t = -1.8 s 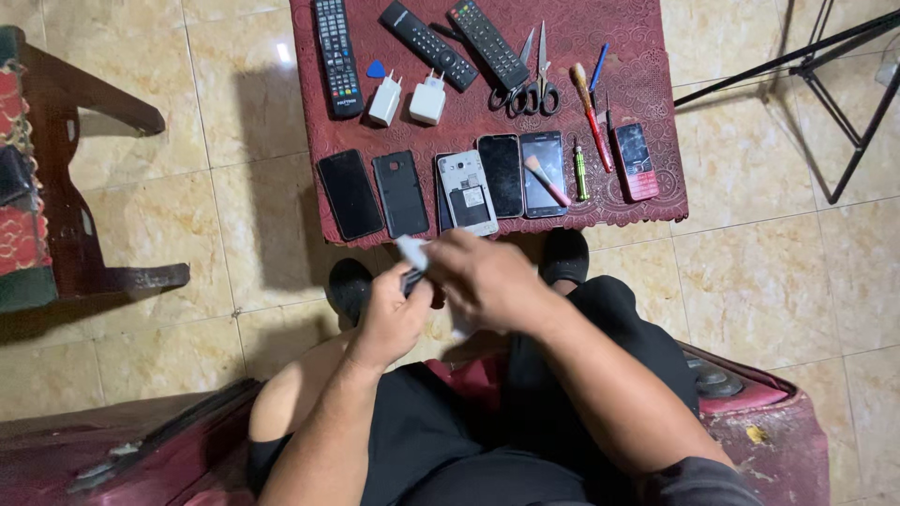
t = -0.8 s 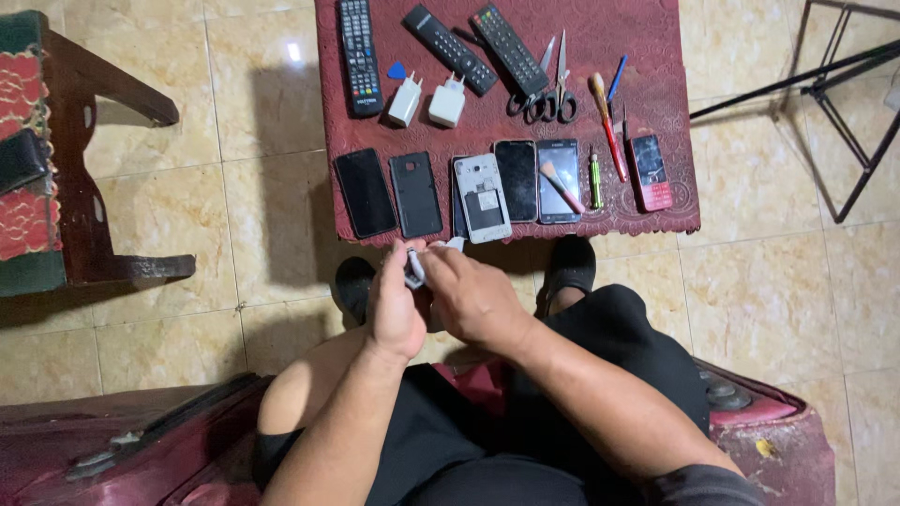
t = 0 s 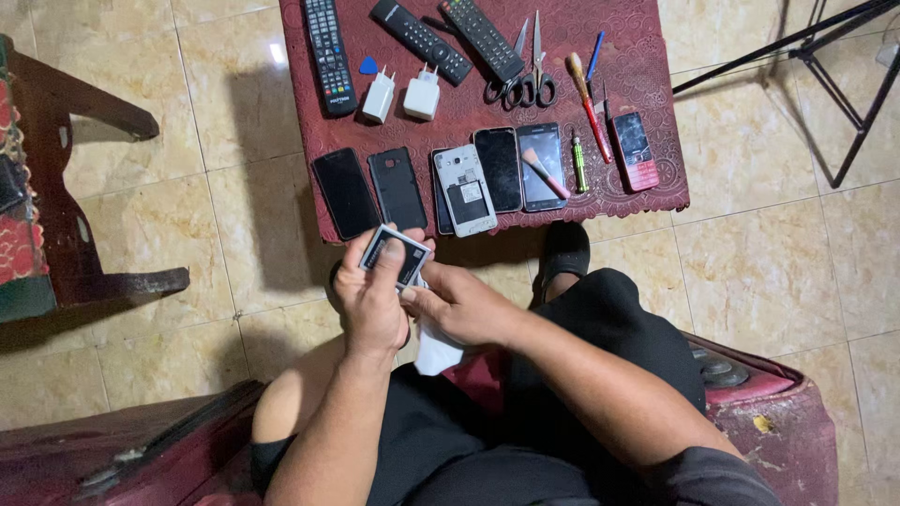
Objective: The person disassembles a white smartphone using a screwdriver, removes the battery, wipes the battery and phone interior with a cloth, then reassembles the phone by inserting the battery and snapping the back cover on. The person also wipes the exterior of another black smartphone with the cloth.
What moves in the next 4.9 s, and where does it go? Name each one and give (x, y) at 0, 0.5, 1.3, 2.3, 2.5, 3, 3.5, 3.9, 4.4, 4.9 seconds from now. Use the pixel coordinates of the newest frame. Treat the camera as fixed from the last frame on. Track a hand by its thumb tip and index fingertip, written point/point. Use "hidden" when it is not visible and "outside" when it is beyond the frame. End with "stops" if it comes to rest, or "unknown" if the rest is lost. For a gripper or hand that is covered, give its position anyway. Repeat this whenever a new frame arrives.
Samsung phone battery: (395, 257) (411, 253) (422, 269) (416, 270) (414, 270) (411, 251) (396, 255) (429, 270) (386, 241) (395, 241)
white cloth: (435, 337) (441, 258) (448, 235) (422, 247) (430, 230) (461, 228) (458, 236) (440, 239) (428, 226) (417, 223)
left hand: (391, 242)/(394, 228) (422, 256)/(422, 238) (430, 266)/(437, 256) (376, 241)/(418, 227) (383, 247)/(412, 229) (413, 252)/(413, 237) (411, 253)/(409, 241) (441, 270)/(445, 265) (390, 237)/(397, 211) (384, 225)/(391, 206)
right hand: (404, 294)/(399, 291) (452, 244)/(435, 207) (458, 241)/(446, 212) (427, 288)/(405, 251) (430, 282)/(409, 246) (486, 227)/(470, 193) (476, 244)/(461, 203) (452, 255)/(442, 232) (422, 288)/(405, 259) (438, 264)/(413, 239)

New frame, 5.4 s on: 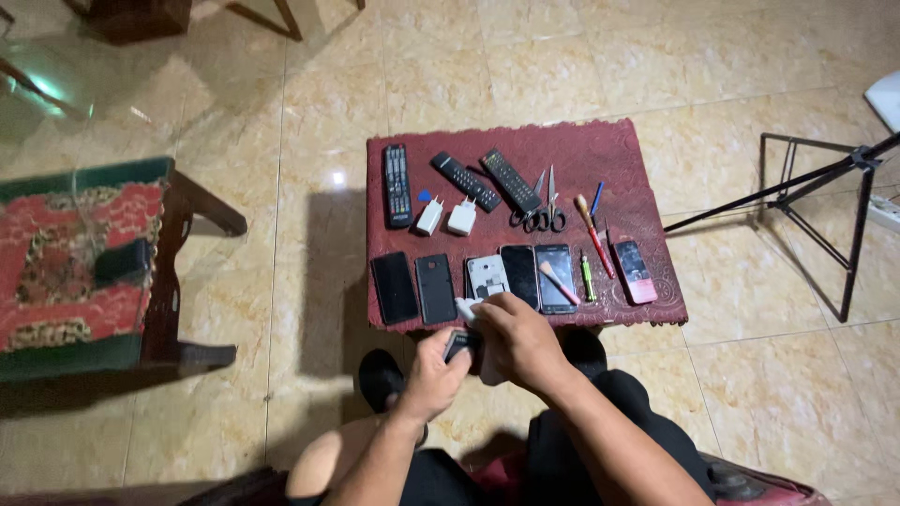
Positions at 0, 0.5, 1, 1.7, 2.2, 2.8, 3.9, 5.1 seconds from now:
Samsung phone battery: (458, 346) (452, 336) (448, 352) (452, 352) (452, 349) (419, 342) (368, 318) (420, 333)
white cloth: (471, 315) (468, 320) (456, 321) (482, 325) (468, 333) (483, 412) (451, 347) (594, 232)
left hand: (470, 353)/(479, 342) (465, 342)/(479, 336) (429, 325)/(458, 321) (442, 328)/(467, 335) (462, 351)/(465, 345) (399, 322)/(431, 317) (343, 310)/(374, 303) (408, 321)/(429, 320)
right hand: (479, 326)/(472, 306) (479, 331)/(477, 313) (463, 367)/(448, 331) (478, 325)/(472, 307) (471, 342)/(463, 320) (452, 405)/(446, 392) (461, 334)/(462, 322) (615, 218)/(628, 203)

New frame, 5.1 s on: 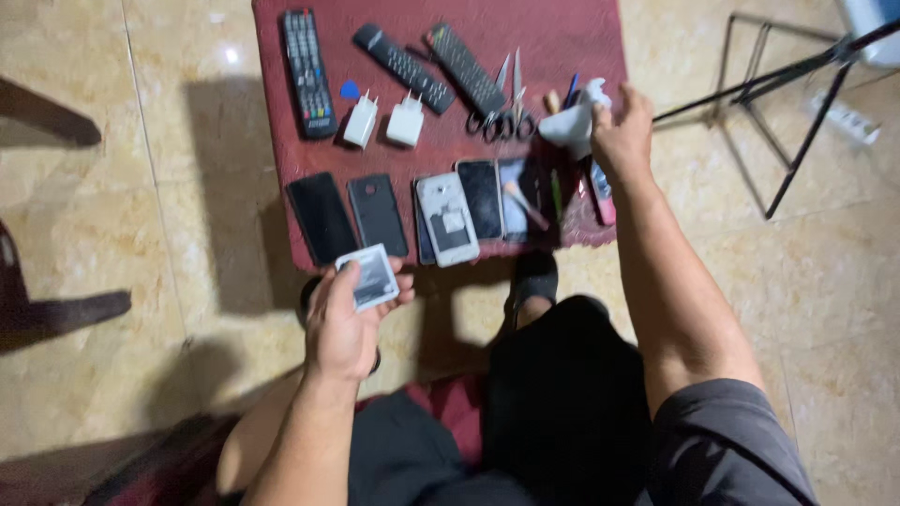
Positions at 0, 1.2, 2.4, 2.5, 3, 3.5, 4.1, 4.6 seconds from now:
Samsung phone battery: (368, 277) (438, 275) (454, 282) (453, 281) (452, 288) (454, 294) (456, 273) (450, 270)
left hand: (351, 263)/(378, 257) (437, 284)/(441, 266) (454, 316)/(451, 264) (454, 314)/(449, 262) (449, 319)/(448, 272) (435, 285)/(438, 285) (423, 277)/(448, 260) (429, 277)/(433, 259)
right hand: (598, 102)/(615, 82) (459, 283)/(457, 272) (453, 317)/(447, 254) (453, 316)/(447, 254) (457, 325)/(438, 264) (462, 286)/(442, 306) (462, 257)/(441, 257) (464, 253)/(452, 265)

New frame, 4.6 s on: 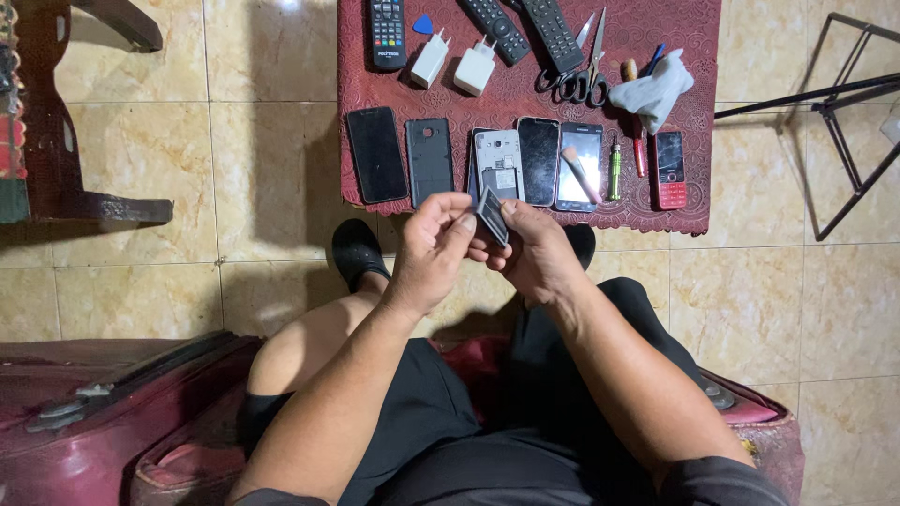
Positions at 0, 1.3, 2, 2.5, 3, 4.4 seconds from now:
Samsung phone battery: (492, 218) (510, 187) (505, 175) (493, 225) (460, 252) (442, 243)
white smartphone without back cover: (498, 167) (498, 167) (486, 158) (453, 212) (451, 226) (433, 222)
left hand: (472, 220)/(477, 204) (460, 175)/(469, 174) (456, 168)/(471, 169) (388, 146)/(441, 126) (379, 174)/(444, 157) (362, 180)/(427, 160)
right hand: (508, 203)/(493, 215) (511, 191)/(512, 194) (504, 181)/(496, 173) (501, 236)/(484, 225) (468, 263)/(467, 230) (464, 279)/(455, 231)

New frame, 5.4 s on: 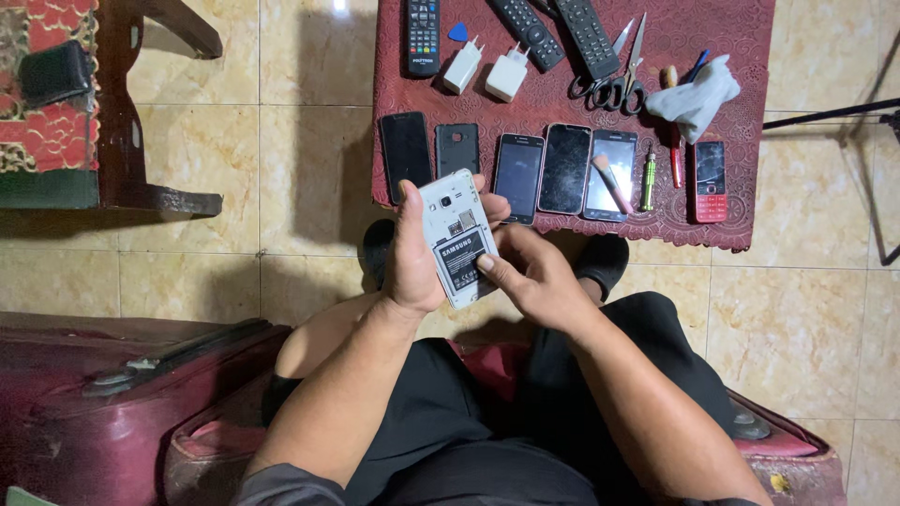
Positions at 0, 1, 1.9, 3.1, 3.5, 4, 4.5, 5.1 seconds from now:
Samsung phone battery: (463, 259) (463, 227) (430, 199) (427, 199) (369, 207) (340, 200) (366, 203) (393, 210)
white cloth: (693, 98) (693, 98) (693, 98) (693, 98) (693, 98) (693, 98) (693, 98) (701, 80)
white smartphone without back cover: (457, 238) (459, 205) (420, 181) (412, 179) (352, 187) (326, 177) (354, 179) (385, 187)
left hand: (399, 186)/(479, 180) (480, 216)/(496, 193) (442, 190)/(459, 173) (434, 184)/(453, 174) (299, 173)/(380, 154) (258, 159)/(353, 131) (290, 159)/(393, 147) (325, 159)/(427, 155)
right hand: (482, 261)/(485, 256) (480, 251)/(480, 258) (515, 484)/(527, 463) (501, 384)/(494, 360) (469, 279)/(473, 272) (439, 251)/(441, 246) (469, 278)/(469, 269) (685, 114)/(703, 93)

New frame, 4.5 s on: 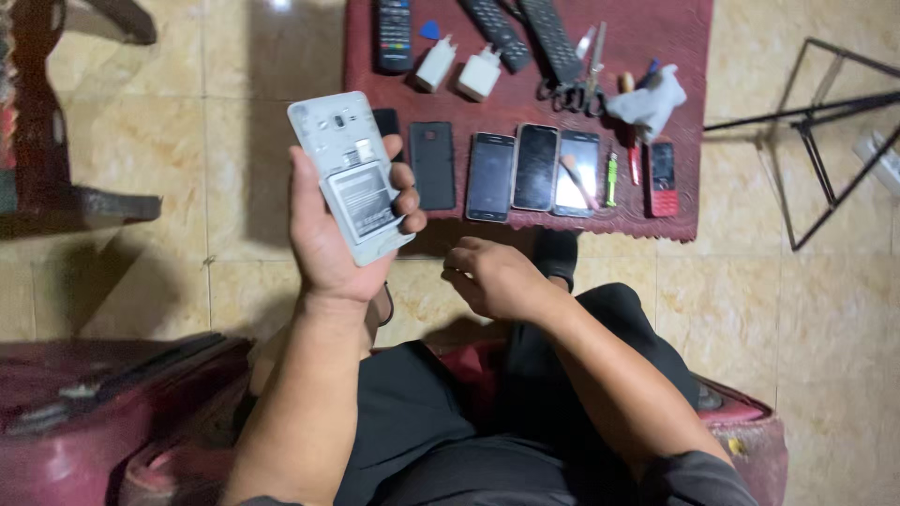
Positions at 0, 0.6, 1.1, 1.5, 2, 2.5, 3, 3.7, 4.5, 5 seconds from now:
Samsung phone battery: (364, 201) (392, 208) (427, 221) (439, 241) (453, 266) (462, 254) (437, 227) (413, 212) (440, 238) (460, 257)
white cloth: (647, 103) (641, 97) (658, 85) (454, 184) (495, 193) (531, 188) (469, 265) (453, 244) (483, 216) (483, 196)
white smartphone without back cover: (352, 177) (384, 185) (427, 199) (432, 259) (454, 255) (466, 233) (431, 203) (400, 199) (449, 216) (460, 232)
left hand: (283, 154)/(391, 144) (324, 154)/(424, 154) (379, 163)/(461, 169) (411, 200)/(459, 192) (448, 213)/(492, 246) (444, 205)/(489, 233) (419, 191)/(451, 214) (392, 184)/(418, 175) (445, 212)/(469, 205) (464, 225)/(485, 209)
right hand: (453, 279)/(452, 270) (628, 127)/(641, 109) (667, 100)/(675, 88) (462, 245)/(456, 213) (519, 228)/(510, 184) (547, 208)/(542, 169) (496, 274)/(482, 243) (467, 278)/(464, 245) (501, 248)/(493, 213) (505, 238)/(501, 198)

